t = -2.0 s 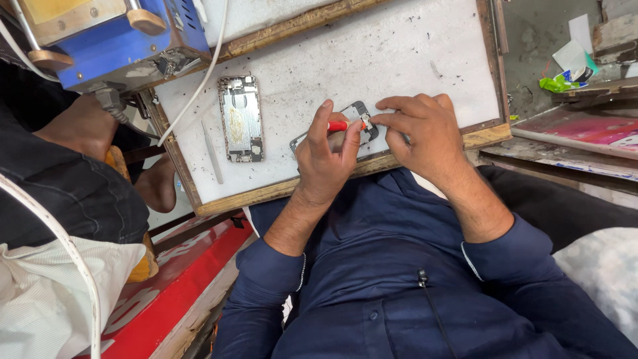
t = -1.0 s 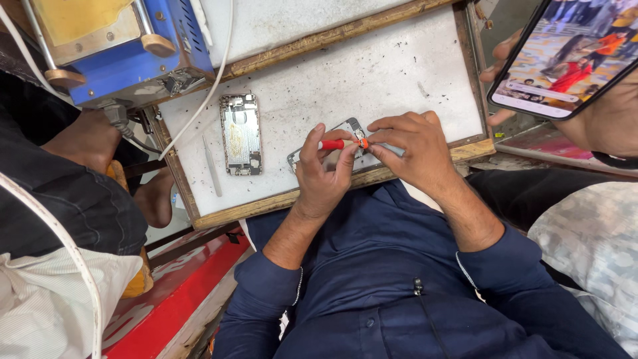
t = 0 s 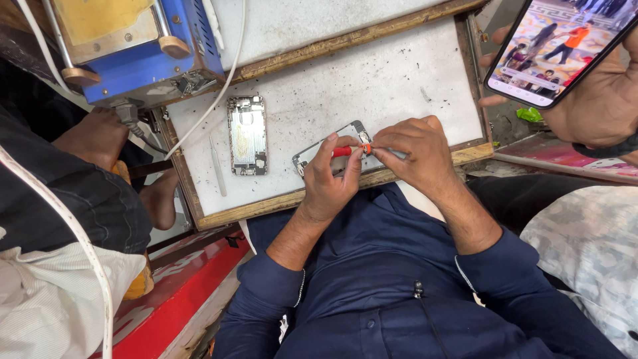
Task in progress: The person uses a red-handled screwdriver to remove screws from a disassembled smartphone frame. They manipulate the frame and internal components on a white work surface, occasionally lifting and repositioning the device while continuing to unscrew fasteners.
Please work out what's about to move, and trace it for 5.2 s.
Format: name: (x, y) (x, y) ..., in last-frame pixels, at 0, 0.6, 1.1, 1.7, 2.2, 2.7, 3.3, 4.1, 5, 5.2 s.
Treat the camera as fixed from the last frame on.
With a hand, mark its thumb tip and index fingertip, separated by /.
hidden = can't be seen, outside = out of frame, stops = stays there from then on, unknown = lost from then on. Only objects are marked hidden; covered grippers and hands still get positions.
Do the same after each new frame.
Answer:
red-handled screwdriver: (346, 151) (345, 150) (347, 151) (342, 141) (329, 128) (332, 128) (331, 129) (330, 130) (337, 135) (338, 135)
left hand: (359, 150)/(335, 134) (358, 149)/(333, 134) (361, 149)/(336, 133) (357, 142)/(332, 121) (346, 129)/(308, 99) (349, 129)/(313, 99) (347, 128)/(310, 99) (348, 129)/(310, 102) (357, 137)/(318, 108) (357, 137)/(318, 109)
right hand: (372, 152)/(375, 145) (371, 150)/(373, 143) (372, 150)/(374, 145) (376, 144)/(374, 134) (378, 143)/(372, 136) (379, 143)/(372, 135) (381, 141)/(372, 133) (370, 148)/(371, 137) stops

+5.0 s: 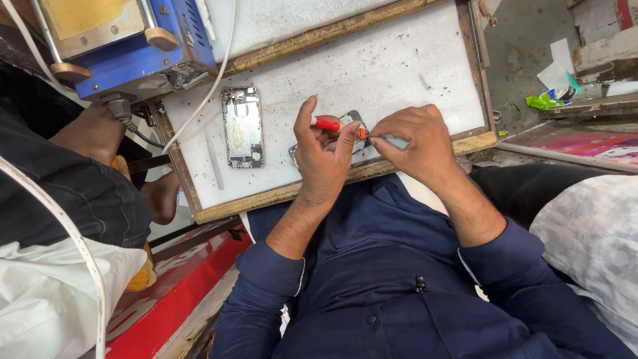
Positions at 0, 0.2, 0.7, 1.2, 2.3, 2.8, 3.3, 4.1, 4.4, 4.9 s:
red-handled screwdriver: (336, 127) (336, 127) (337, 131) (339, 132) hidden (336, 124) (342, 127) (349, 134) (352, 134) (360, 139)
left hand: (356, 128)/(315, 99) (357, 129)/(316, 100) (358, 129)/(324, 110) (359, 132)/(329, 111) (365, 141)/(383, 113) (348, 127)/(326, 97) (350, 131)/(327, 100) (360, 137)/(336, 112) (364, 138)/(340, 114) (374, 144)/(357, 126)
right hand: (373, 140)/(374, 138) (374, 140)/(375, 136) (376, 137)/(371, 122) (383, 134)/(373, 126) (387, 136)/(378, 129) (381, 136)/(371, 130) (367, 144)/(369, 132) (371, 143)/(376, 135) stops

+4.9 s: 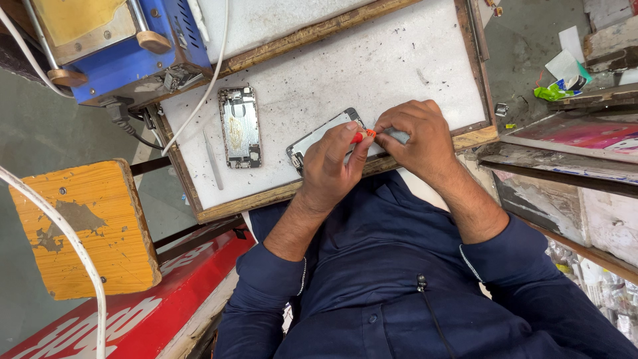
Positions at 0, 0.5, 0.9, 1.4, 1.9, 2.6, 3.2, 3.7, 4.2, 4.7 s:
red-handled screwdriver: (359, 137) (352, 135) (340, 133) (341, 131) (341, 131) (351, 129) (361, 128) (361, 128) (361, 128) (362, 122)
left hand: (373, 140)/(355, 123) (369, 137)/(344, 123) (356, 132)/(332, 115) (356, 131)/(334, 112) (357, 131)/(335, 112) (370, 131)/(383, 107) (364, 129)/(374, 105) (365, 125)/(377, 99) (365, 127)/(379, 104) (368, 130)/(381, 105)
right hand: (376, 137)/(379, 132) (370, 144)/(373, 119) (383, 133)/(372, 130) stops

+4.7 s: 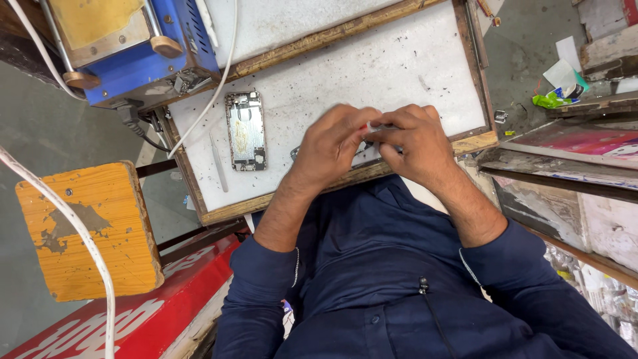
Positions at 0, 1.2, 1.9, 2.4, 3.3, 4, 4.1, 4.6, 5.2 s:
red-handled screwdriver: (364, 127) (367, 125) (238, 164) (237, 161) (253, 164) (325, 151) stops
black phone screen frame with metal backplate: (359, 148) (359, 148) (326, 147) (323, 156) (379, 105) (350, 110) stops
left hand: (370, 134)/(382, 110) (372, 133)/(382, 109) (248, 167)/(239, 147) (246, 163)/(236, 143) (252, 163)/(244, 158) (344, 149)/(340, 136) (344, 149)/(340, 137) (345, 150)/(341, 142) (347, 148)/(342, 135)
right hand: (384, 144)/(371, 137) (388, 140)/(379, 133) (364, 155)/(345, 113) (359, 154)/(353, 135) (404, 131)/(418, 80) (362, 159)/(372, 102) (361, 158)/(370, 102) (361, 155)/(370, 99) (360, 119)/(361, 86)

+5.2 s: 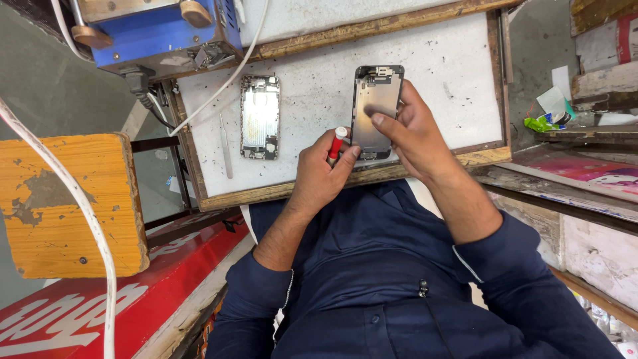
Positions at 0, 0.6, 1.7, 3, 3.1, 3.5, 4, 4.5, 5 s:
red-handled screwdriver: (336, 147) (264, 136) (281, 110) (315, 97) stops
black phone screen frame with metal backplate: (377, 112) (390, 118) (365, 135) (379, 146) stops
left hand: (358, 148)/(353, 135) (268, 137)/(251, 124) (296, 110)/(247, 85) (338, 94)/(271, 67) (340, 97)/(271, 69) (341, 102)/(274, 76) (330, 104)/(271, 72) (335, 103)/(275, 70) (334, 103)/(276, 71)
right hand: (376, 120)/(379, 87) (389, 102)/(387, 76) (358, 119)/(366, 86) (370, 117)/(372, 100) stops

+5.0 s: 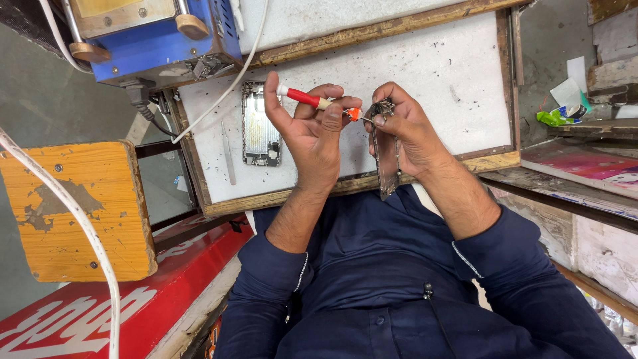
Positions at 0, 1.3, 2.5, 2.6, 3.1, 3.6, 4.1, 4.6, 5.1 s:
red-handled screwdriver: (319, 103) (320, 100) (315, 106) (315, 106) (316, 108) (320, 116) (313, 109) stops
left hand: (337, 108)/(278, 75) (333, 104)/(281, 71) (337, 106)/(275, 81) (338, 106)/(274, 82) (340, 109)/(275, 84) (349, 117)/(281, 97) (334, 111)/(271, 85) (331, 113)/(275, 80) (332, 113)/(276, 81)

